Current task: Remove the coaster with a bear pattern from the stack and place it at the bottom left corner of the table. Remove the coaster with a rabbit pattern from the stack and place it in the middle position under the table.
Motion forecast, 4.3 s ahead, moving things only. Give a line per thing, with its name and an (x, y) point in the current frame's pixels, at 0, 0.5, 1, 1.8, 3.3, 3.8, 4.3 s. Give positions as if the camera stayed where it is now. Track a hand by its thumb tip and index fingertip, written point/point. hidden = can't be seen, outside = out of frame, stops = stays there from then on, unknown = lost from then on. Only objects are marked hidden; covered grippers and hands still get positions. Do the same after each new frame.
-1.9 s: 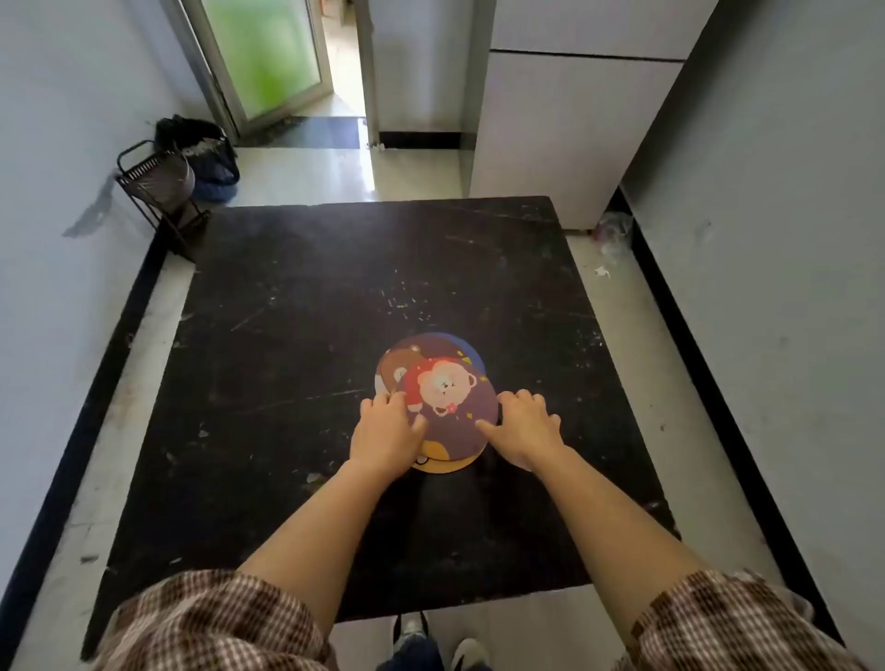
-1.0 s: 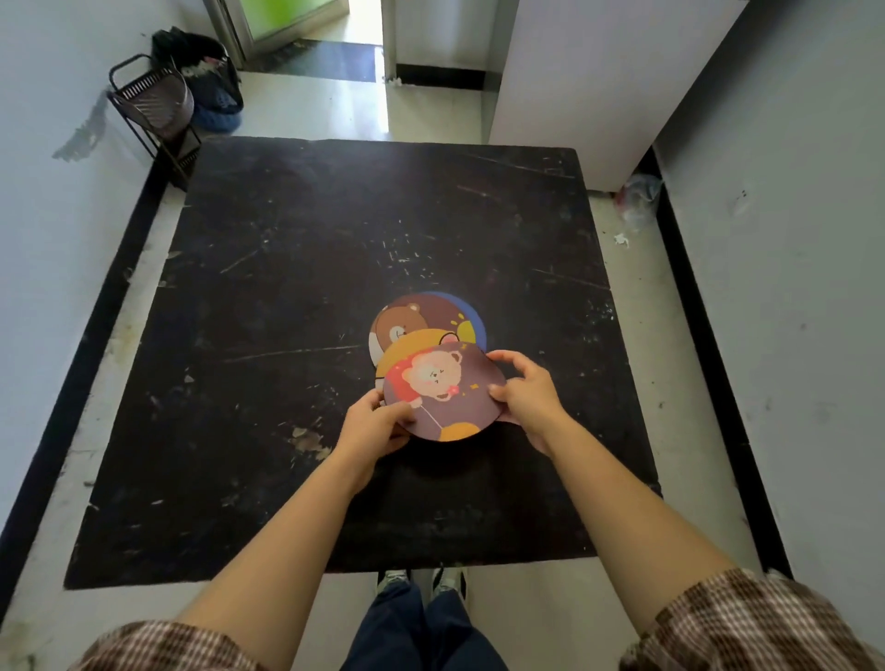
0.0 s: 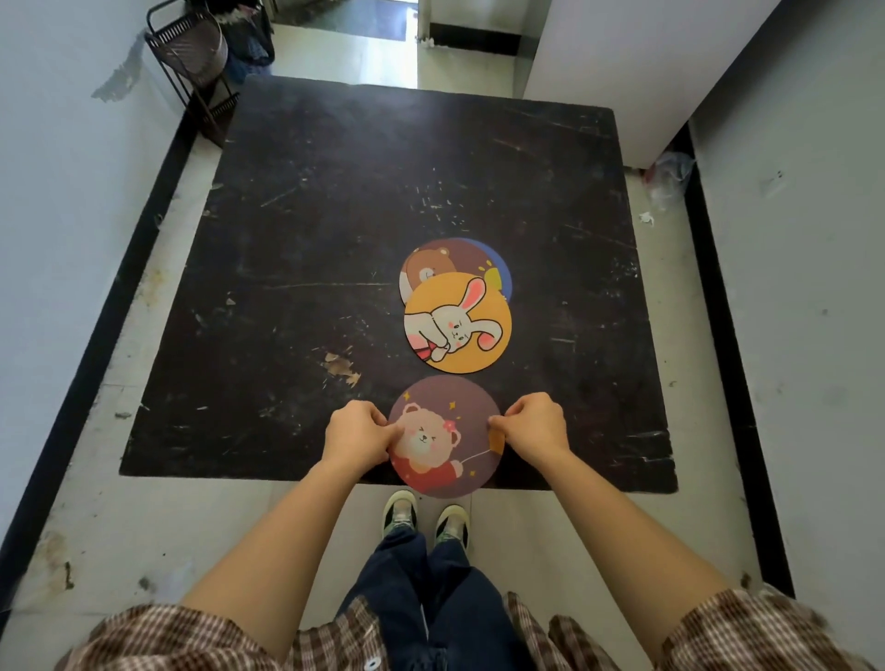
purple coaster with pink bear and balloon: (445, 436) (443, 426) (440, 414) (421, 422) stops
left hand: (398, 423)/(387, 432) (402, 425)/(392, 437) (398, 430)/(390, 439) (381, 440)/(371, 451) (641, 369)/(613, 350) (614, 301)/(585, 291) (564, 274)/(530, 274)
right hand: (489, 416)/(502, 422) (492, 388)/(492, 390) (488, 397)/(496, 392) (472, 409)/(474, 402) (681, 361)/(673, 347) (645, 286)/(639, 273) (594, 244)/(580, 230)

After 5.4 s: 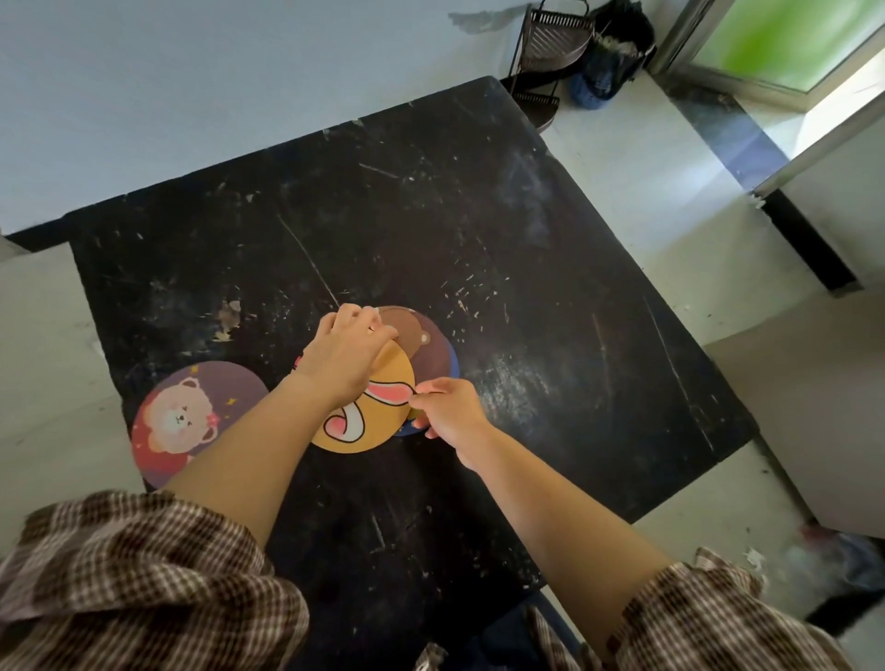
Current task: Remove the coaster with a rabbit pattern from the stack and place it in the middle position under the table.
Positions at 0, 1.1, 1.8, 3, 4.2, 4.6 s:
yellow rabbit coaster: (357, 394) (505, 464) (519, 512) stops
left hand: (366, 351)/(393, 325) (448, 469)/(443, 464) (470, 540)/(453, 536) (471, 541)/(446, 529) (709, 373)/(666, 356) (684, 325)/(640, 317)
right hand: (414, 400)/(411, 396) (551, 443)/(555, 430) (576, 486)/(568, 470) (576, 481)/(569, 471) (748, 366)/(733, 337) (718, 305)/(697, 281)

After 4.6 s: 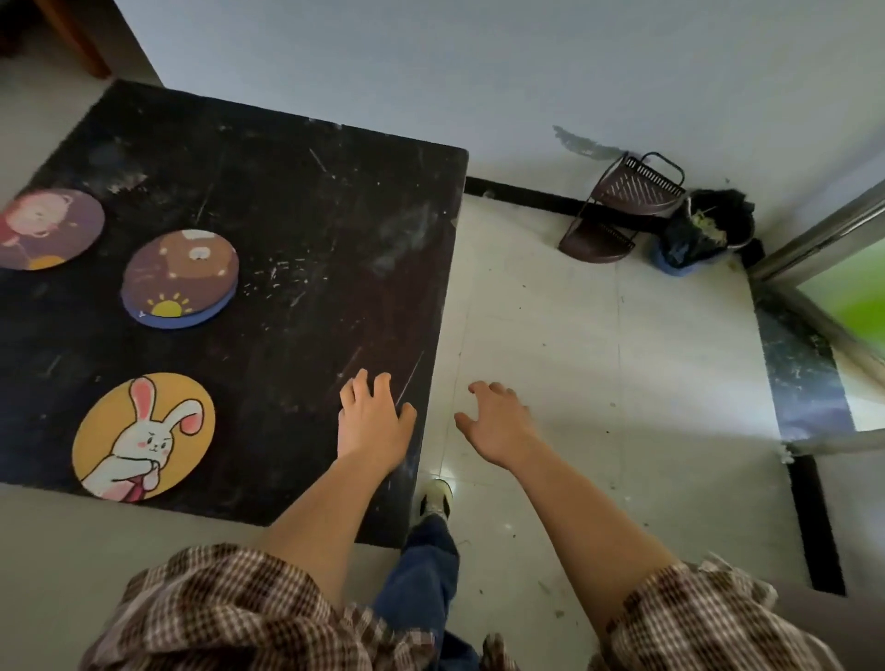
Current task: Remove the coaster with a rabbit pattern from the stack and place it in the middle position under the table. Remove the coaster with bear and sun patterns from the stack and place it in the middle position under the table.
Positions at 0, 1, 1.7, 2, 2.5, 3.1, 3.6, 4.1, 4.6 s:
brown bear and sun coaster: (180, 274) (180, 274) (180, 274) (183, 273) (207, 259) (328, 261) (361, 247) (388, 269) (403, 281)
left hand: (405, 398)/(382, 370) (363, 295)/(325, 296) (237, 289)/(200, 300) (208, 290)/(162, 307) (181, 282)/(169, 290) (314, 277)/(304, 262) (321, 255)/(302, 266) (379, 300)/(370, 315) (394, 317)/(389, 327)
right hand: (458, 409)/(472, 385) (389, 269)/(377, 251) (264, 259)/(255, 246) (224, 248)/(226, 240) (250, 244)/(243, 239) (353, 229)/(325, 225) (355, 215)/(356, 217) (401, 243)/(399, 238) (417, 250)/(418, 243)

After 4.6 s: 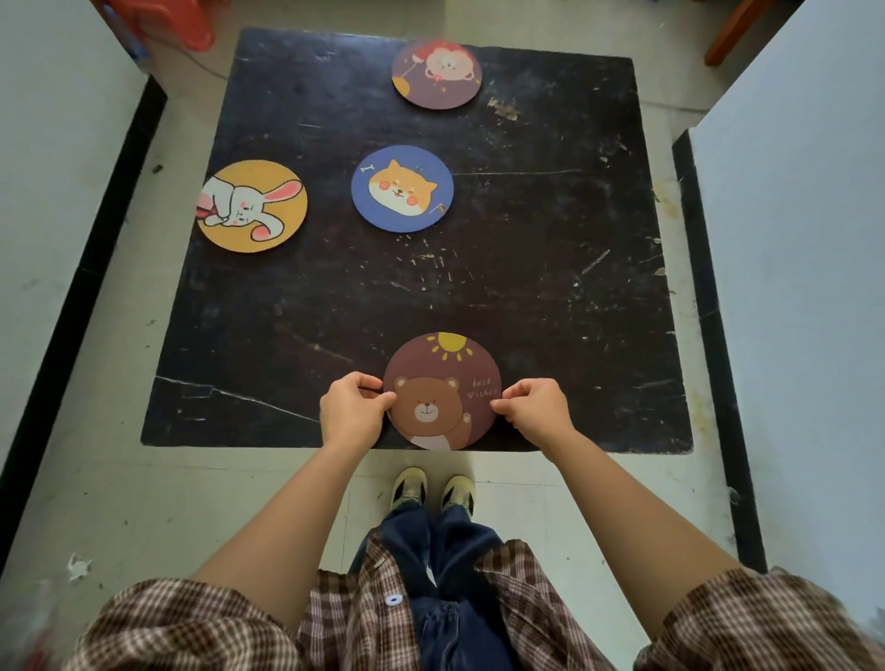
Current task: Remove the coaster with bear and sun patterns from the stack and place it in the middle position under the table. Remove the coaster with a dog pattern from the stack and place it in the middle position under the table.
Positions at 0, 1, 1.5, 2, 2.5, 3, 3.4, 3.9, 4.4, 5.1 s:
left hand: (394, 390)/(381, 386) (395, 385)/(381, 380) (445, 371)/(438, 354) (575, 371)/(566, 351) (647, 357)/(622, 337) (597, 306)/(566, 293) (573, 280)/(537, 279) (545, 244)/(511, 257) (456, 217)/(424, 228) (400, 212)/(382, 230)
right hand: (492, 402)/(497, 402) (494, 399)/(499, 406) (506, 387)/(519, 390) (624, 383)/(634, 378) (682, 359)/(684, 338) (633, 287)/(626, 259) (600, 248)/(577, 220) (556, 207)/(524, 184) (463, 178)/(436, 153) (435, 176)/(413, 149)

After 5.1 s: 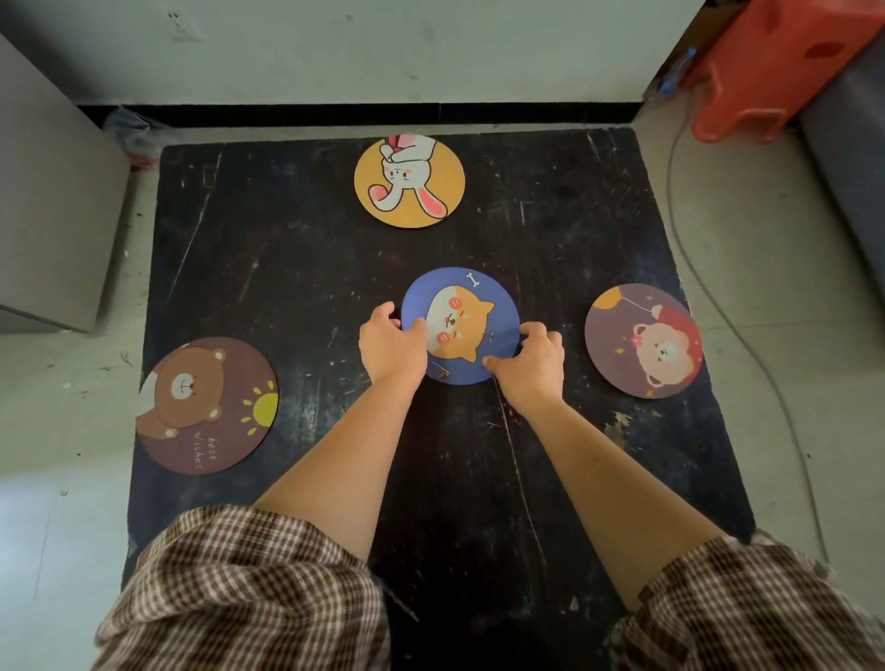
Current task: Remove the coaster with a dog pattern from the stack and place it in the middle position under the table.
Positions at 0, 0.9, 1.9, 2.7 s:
blue dog coaster: (460, 325) (463, 452) (477, 623) (479, 620)
left hand: (413, 319)/(397, 305) (415, 469)/(408, 460) (418, 666)/outside (422, 666)/outside
right hand: (485, 355)/(520, 325) (520, 453)/(518, 416) (541, 601)/(534, 570) (545, 601)/(540, 569)

